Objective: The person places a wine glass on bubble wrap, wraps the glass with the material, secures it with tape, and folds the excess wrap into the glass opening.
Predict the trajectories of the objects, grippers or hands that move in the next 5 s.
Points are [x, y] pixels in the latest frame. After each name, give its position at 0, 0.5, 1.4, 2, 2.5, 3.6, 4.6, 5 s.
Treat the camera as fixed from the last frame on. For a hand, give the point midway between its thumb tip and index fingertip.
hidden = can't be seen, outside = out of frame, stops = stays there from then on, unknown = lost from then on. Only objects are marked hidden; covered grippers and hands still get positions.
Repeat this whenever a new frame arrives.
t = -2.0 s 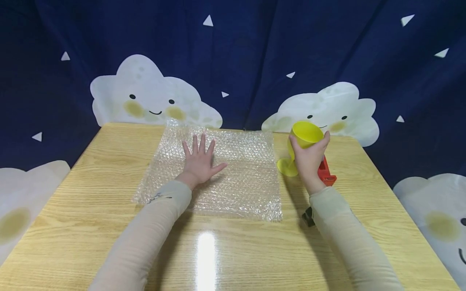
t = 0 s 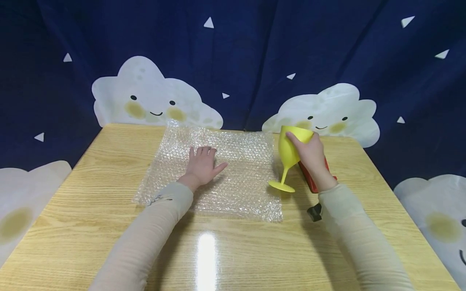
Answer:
yellow plastic wine glass: [291, 153] [276, 158] [260, 167] [258, 169] [259, 168] [259, 169] [256, 169] [252, 165]
left hand: [223, 156] [225, 156] [236, 159] [239, 161] [254, 162] [251, 155] [253, 159] [247, 161]
right hand: [300, 133] [281, 142] [262, 152] [266, 149] [271, 148] [277, 175] [275, 168] [272, 167]

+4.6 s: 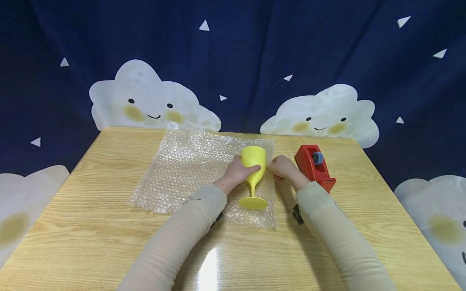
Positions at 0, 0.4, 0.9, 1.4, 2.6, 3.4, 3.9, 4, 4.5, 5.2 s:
yellow plastic wine glass: [253, 171] [253, 168] [249, 169] [249, 171] [249, 175] [245, 174] [245, 174] [245, 174] [241, 174] [239, 173]
clear bubble wrap sheet: [211, 175] [209, 175] [207, 176] [209, 176] [210, 172] [205, 171] stops
left hand: [252, 161] [245, 163] [248, 164] [250, 170] [245, 163] [249, 165] [250, 166] [249, 168] [242, 168] [240, 169]
right hand: [274, 170] [271, 169] [269, 168] [274, 170] [271, 166] [264, 162] [264, 163] [264, 163] [261, 161] [253, 164]

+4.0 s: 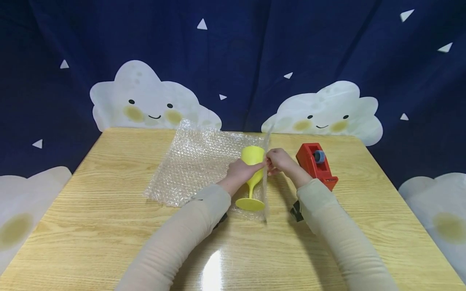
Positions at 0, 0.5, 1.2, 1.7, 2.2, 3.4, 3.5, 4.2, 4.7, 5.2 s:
yellow plastic wine glass: [253, 171] [249, 171] [246, 170] [246, 170] [246, 170] [242, 170] stops
left hand: [256, 164] [249, 166] [247, 166] [246, 163] [244, 164] [240, 163] [239, 164] [237, 164] [238, 161] [232, 162]
right hand: [270, 159] [266, 157] [258, 160] [257, 159] [256, 160] [251, 162] [251, 161] [249, 162] [248, 162] [255, 159]

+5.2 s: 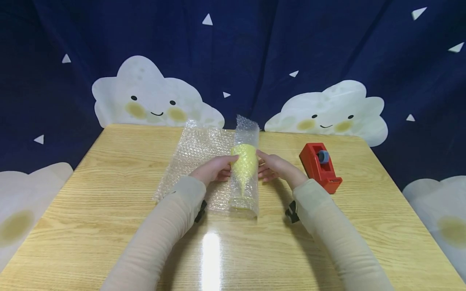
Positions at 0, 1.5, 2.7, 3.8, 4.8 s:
left hand: [238, 161] [236, 158] [233, 148] [239, 160] [232, 158]
right hand: [259, 158] [257, 157] [253, 161] [255, 160] [250, 162]

